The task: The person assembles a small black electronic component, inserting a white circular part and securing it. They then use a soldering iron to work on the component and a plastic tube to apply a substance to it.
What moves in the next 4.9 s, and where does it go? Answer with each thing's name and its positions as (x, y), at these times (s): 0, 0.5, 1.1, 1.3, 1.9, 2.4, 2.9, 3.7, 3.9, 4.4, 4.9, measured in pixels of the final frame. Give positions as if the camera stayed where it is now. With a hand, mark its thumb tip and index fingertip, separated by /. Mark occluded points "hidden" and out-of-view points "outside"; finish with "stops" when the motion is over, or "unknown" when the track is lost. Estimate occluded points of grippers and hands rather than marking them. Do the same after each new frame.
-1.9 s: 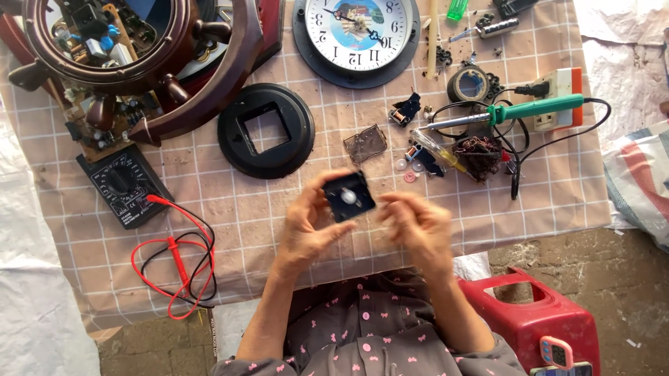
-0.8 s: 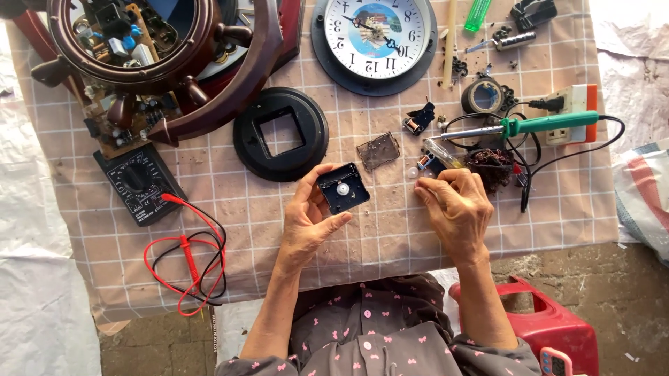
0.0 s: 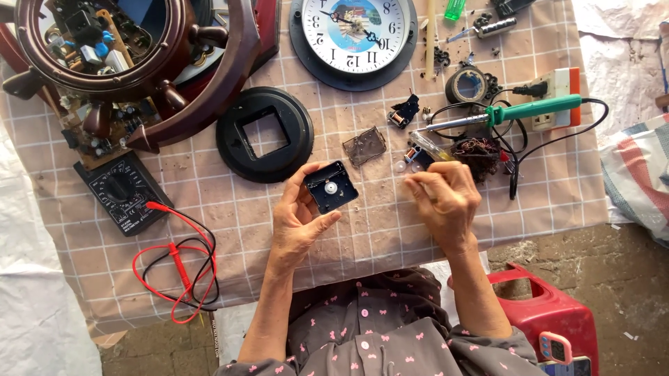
small white plastic gear: (415, 167) (415, 167) (415, 167) (412, 171) (404, 182) (396, 192) (378, 195) (349, 202) (349, 201) (352, 202) (355, 204)
black plate with copper coil: (418, 157) (418, 157) (418, 157) (415, 159) (403, 166) stops
left hand: (342, 214)/(313, 164) (344, 216)/(315, 164) (345, 219)/(315, 167) (346, 219)/(317, 168) (345, 222)/(318, 170) (346, 223)/(318, 170) (346, 223)/(318, 170) (350, 218)/(324, 169) (353, 220)/(325, 172) (354, 223)/(327, 177) (357, 224)/(329, 176)
right hand: (408, 177)/(415, 178) (407, 166)/(408, 161) (432, 169)/(433, 167) (418, 170)/(420, 170) (423, 166)/(425, 171) (392, 195)/(393, 183) (380, 196)/(380, 186) (349, 196)/(354, 193) (349, 196)/(358, 183) (349, 199)/(354, 187) (349, 200)/(352, 187)

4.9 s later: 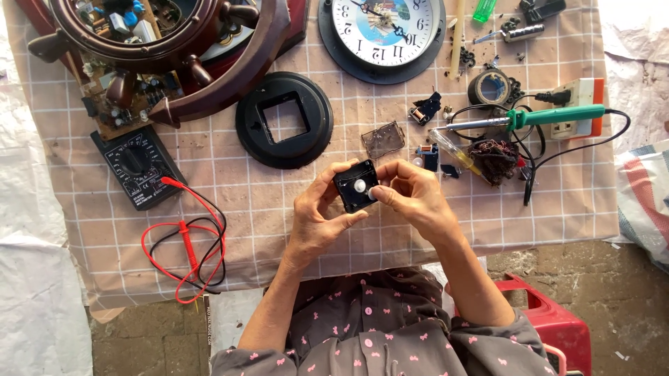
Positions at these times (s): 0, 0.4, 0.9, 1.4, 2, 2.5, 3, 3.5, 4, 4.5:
small white plastic gear: (417, 162) (417, 162) (417, 162) (417, 162) (417, 162) (416, 161) (394, 191) (365, 198) stops
right hand: (367, 190)/(370, 178) (370, 194)/(362, 184) (383, 193)/(370, 179) (384, 207)/(374, 193) (457, 170)/(457, 157) (421, 161)/(416, 157) (394, 189)/(396, 182) (369, 196)/(367, 192) (370, 197)/(368, 193) (403, 197)/(379, 198)

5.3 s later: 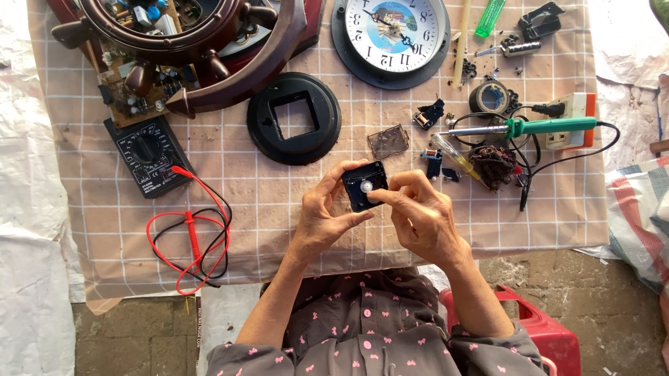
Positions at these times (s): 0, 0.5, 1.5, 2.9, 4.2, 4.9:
right hand: (397, 200)/(373, 198) (406, 200)/(379, 203) (378, 191)/(383, 199) (419, 176)/(415, 178) (390, 191)/(389, 193) (410, 189)/(394, 192)

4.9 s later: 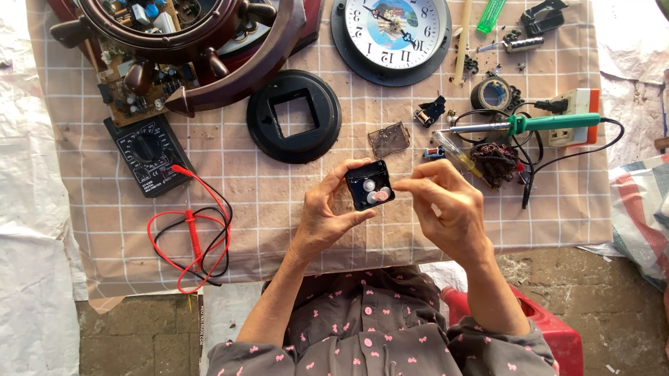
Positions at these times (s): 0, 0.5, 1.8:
right hand: (411, 186)/(395, 189) (414, 198)/(387, 197) (505, 217)/(501, 209)

